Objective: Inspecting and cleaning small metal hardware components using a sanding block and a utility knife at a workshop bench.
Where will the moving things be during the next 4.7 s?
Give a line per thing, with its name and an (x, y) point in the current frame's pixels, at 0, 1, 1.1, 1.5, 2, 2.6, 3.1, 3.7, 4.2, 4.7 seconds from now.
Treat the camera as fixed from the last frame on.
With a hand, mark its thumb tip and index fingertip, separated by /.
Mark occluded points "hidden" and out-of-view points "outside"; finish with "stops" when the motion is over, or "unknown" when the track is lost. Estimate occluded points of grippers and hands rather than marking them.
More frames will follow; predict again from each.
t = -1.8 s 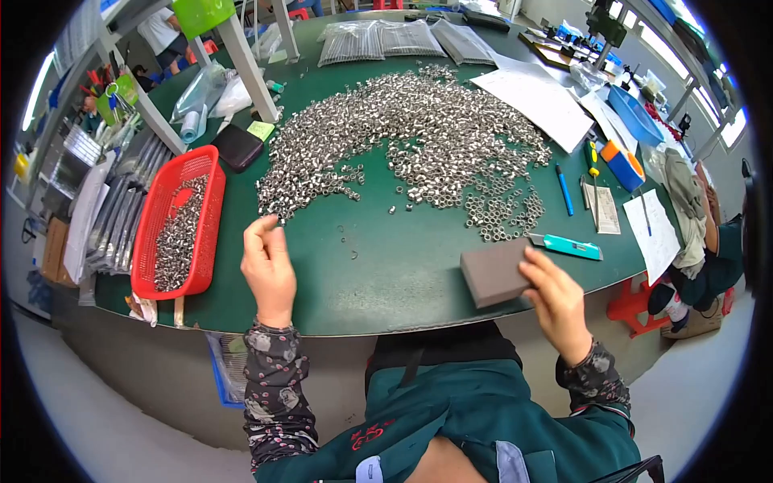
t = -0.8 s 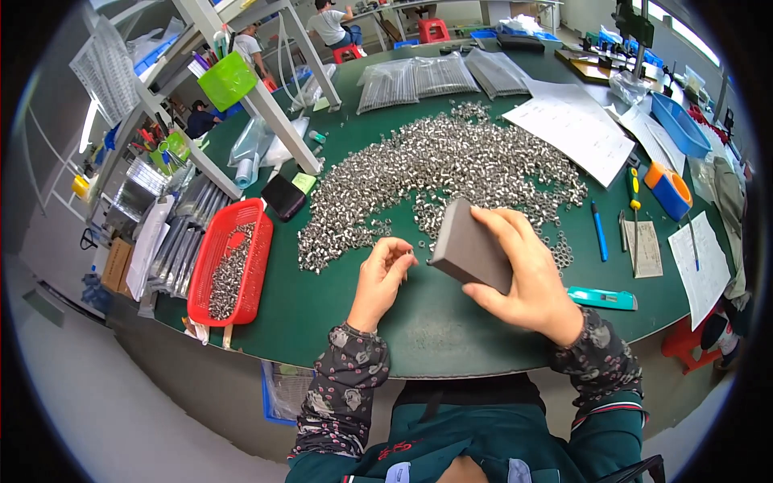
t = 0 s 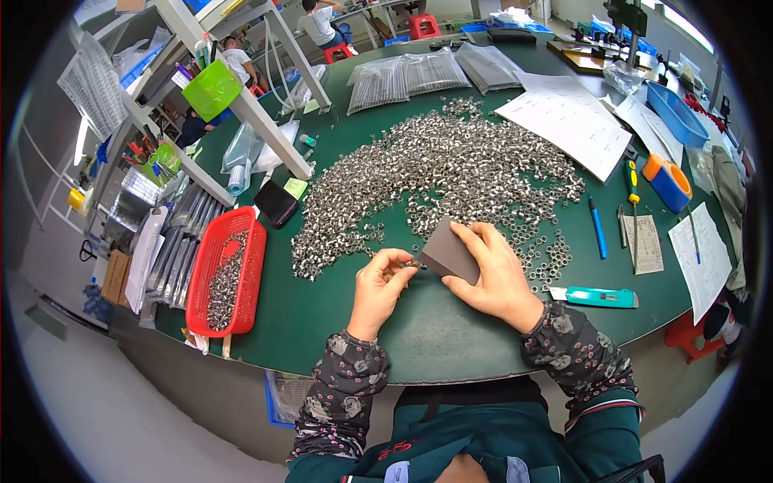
gray sanding block: (452, 252) (448, 258) (447, 258) (443, 260) (444, 255) (443, 256) (439, 269) (439, 287) (445, 286) (438, 291)
left hand: (412, 269)/(408, 259) (413, 270)/(416, 268) (412, 269)/(416, 271) (407, 262)/(415, 281) (399, 257)/(407, 278) (403, 259)/(410, 281) (401, 255)/(411, 267) (399, 259)/(403, 257) (403, 263)/(402, 260) (401, 262)/(405, 265)
right hand: (451, 281)/(459, 225) (457, 289)/(450, 234) (458, 288)/(449, 234) (457, 291)/(441, 241) (455, 284)/(448, 231) (456, 283)/(446, 230) (447, 301)/(437, 245) (450, 318)/(429, 266) (454, 311)/(432, 260) (452, 320)/(426, 273)

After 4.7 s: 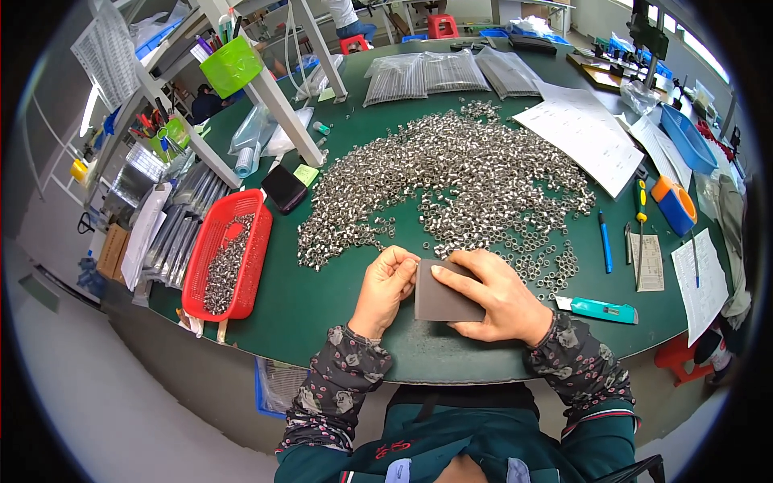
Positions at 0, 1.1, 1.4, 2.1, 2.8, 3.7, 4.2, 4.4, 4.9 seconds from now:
gray sanding block: (448, 291) (451, 291) (449, 292) (445, 310) (441, 328) (471, 244) (464, 258) (463, 260) (462, 266)
small metal ring fitting: hidden (400, 251) (403, 250) (395, 246) (397, 246) (417, 266) (410, 258) (406, 256) (415, 252)
left hand: (412, 259)/(415, 262) (391, 245)/(403, 259) (391, 247)/(401, 252) (390, 250)/(387, 244) (389, 250)/(391, 243) (411, 253)/(420, 270) (402, 250)/(410, 265) (398, 248)/(407, 262) (409, 254)/(413, 246)

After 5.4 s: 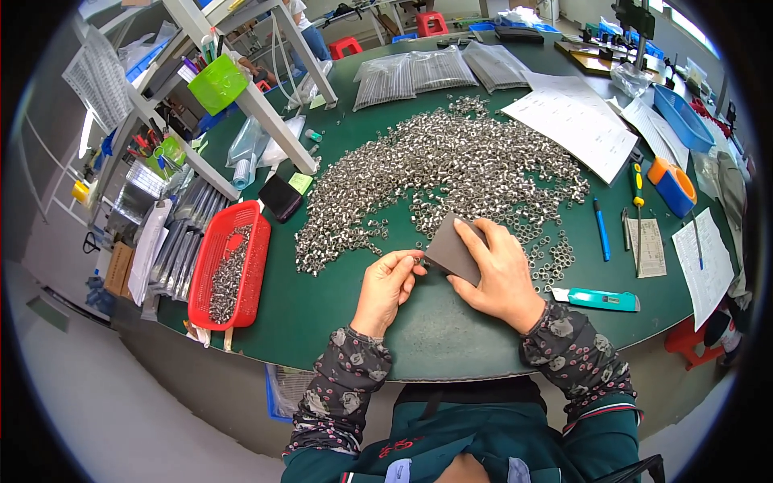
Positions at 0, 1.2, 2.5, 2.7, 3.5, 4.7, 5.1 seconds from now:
gray sanding block: (457, 250) (459, 246) (468, 236) (469, 237) (464, 249) (437, 342) (595, 244)
small metal ring fitting: (422, 260) (422, 262) (424, 264) (415, 260) (417, 257) (401, 250) (396, 249)
left hand: (410, 258)/(420, 253) (417, 266)/(415, 259) (420, 269)/(415, 263) (410, 258)/(408, 255) (410, 260)/(410, 251) (398, 255)/(397, 248) (396, 253)/(395, 245)
right hand: (459, 280)/(462, 224) (463, 277)/(467, 220) (473, 269)/(474, 214) (472, 269)/(474, 212) (468, 277)/(467, 225) (454, 366)/(423, 326) (591, 277)/(606, 222)

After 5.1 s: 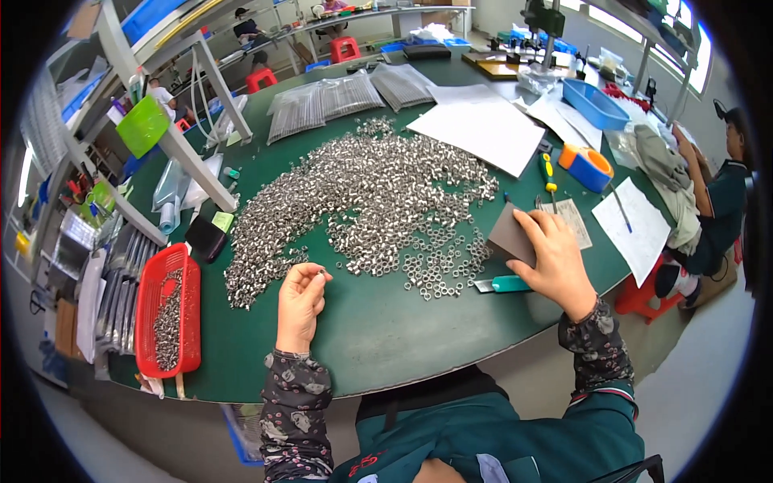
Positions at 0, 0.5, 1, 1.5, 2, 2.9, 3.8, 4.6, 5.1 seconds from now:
gray sanding block: (513, 237) (276, 216) (178, 205) (175, 223) (175, 223) (176, 221) (183, 226) stops
teal utility knife: (515, 284) hidden hidden hidden hidden hidden (517, 286) (420, 257) (398, 272)
small metal ring fitting: (324, 273) (332, 271) (293, 282) (296, 274) (270, 252) (260, 280) (241, 269) (332, 263) (342, 268)
left hand: (324, 277)/(322, 269) (332, 278)/(328, 268) (292, 284)/(290, 274) (296, 279)/(295, 275) (268, 258)/(266, 254) (264, 288)/(253, 279) (232, 271)/(232, 266) (325, 265)/(331, 260) (335, 271)/(340, 264)
right hand: (518, 268)/(523, 215) (303, 227)/(315, 192) (192, 208)/(181, 175) (296, 234)/(314, 229) (344, 241)/(332, 226) (183, 214)/(191, 216) (512, 278)/(515, 262) (434, 266)/(432, 243) (407, 282)/(401, 264)

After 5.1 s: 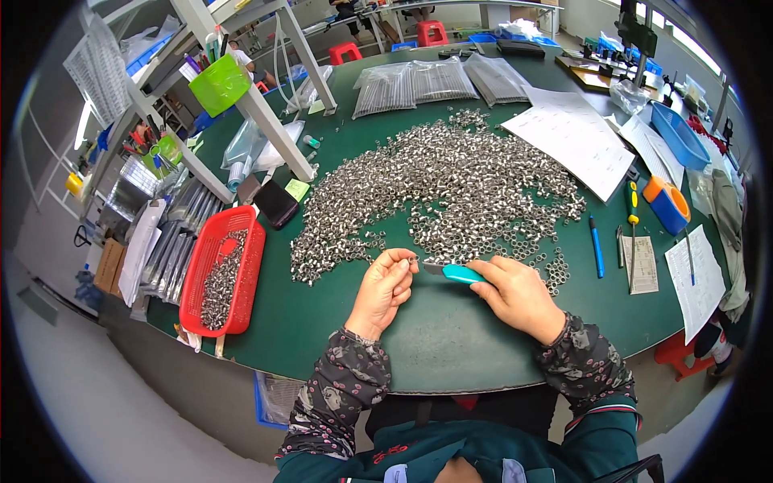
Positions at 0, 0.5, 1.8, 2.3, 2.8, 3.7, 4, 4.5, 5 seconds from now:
small metal ring fitting: (412, 260) (418, 266) (415, 273) (410, 269) (415, 260) (417, 271) stops
left hand: (405, 262)/(410, 255) (411, 268)/(417, 260) (409, 264)/(417, 272) (404, 263)/(413, 277) (407, 264)/(411, 257) (411, 268)/(418, 267) (410, 266)/(418, 270) stops

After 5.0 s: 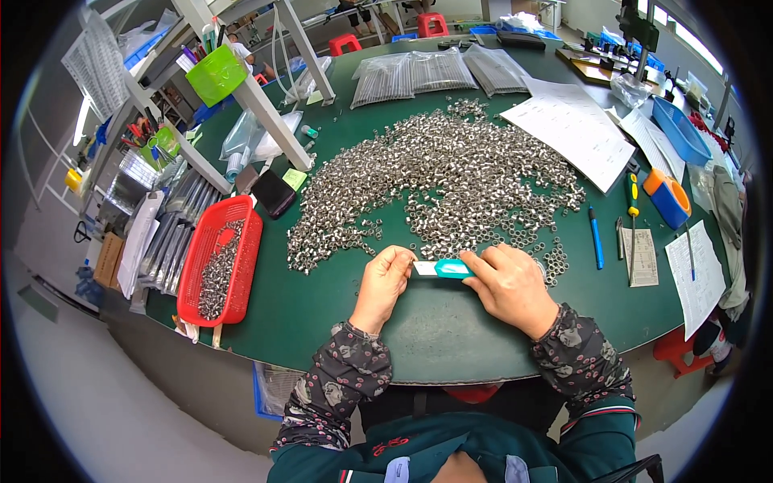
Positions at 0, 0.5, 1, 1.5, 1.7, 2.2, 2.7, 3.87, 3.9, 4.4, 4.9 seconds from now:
teal utility knife: (466, 268) (467, 269) (471, 267) (487, 252) (488, 253) (472, 269) (472, 271) (473, 276) (471, 287) (467, 276) (469, 274)
small metal ring fitting: (412, 263) (411, 265) (415, 270) (422, 275) (419, 268) (414, 257) (417, 260) (404, 250) stops
left hand: (406, 252)/(414, 262) (406, 252)/(415, 264) (410, 256)/(417, 275) (419, 262)/(419, 283) (411, 259)/(419, 274) (407, 257)/(408, 250) (413, 262)/(414, 255) (395, 249)/(406, 251) (393, 247)/(404, 250) (393, 249)/(404, 245) (400, 252)/(412, 244)
right hand: (473, 283)/(467, 259) (471, 284)/(467, 260) (477, 282)/(470, 256) (488, 270)/(473, 250) (491, 266)/(476, 245) (474, 280)/(470, 260) (472, 282)/(468, 263) (476, 293)/(466, 270) (474, 300)/(461, 281) (478, 292)/(466, 256) (475, 288)/(466, 262)

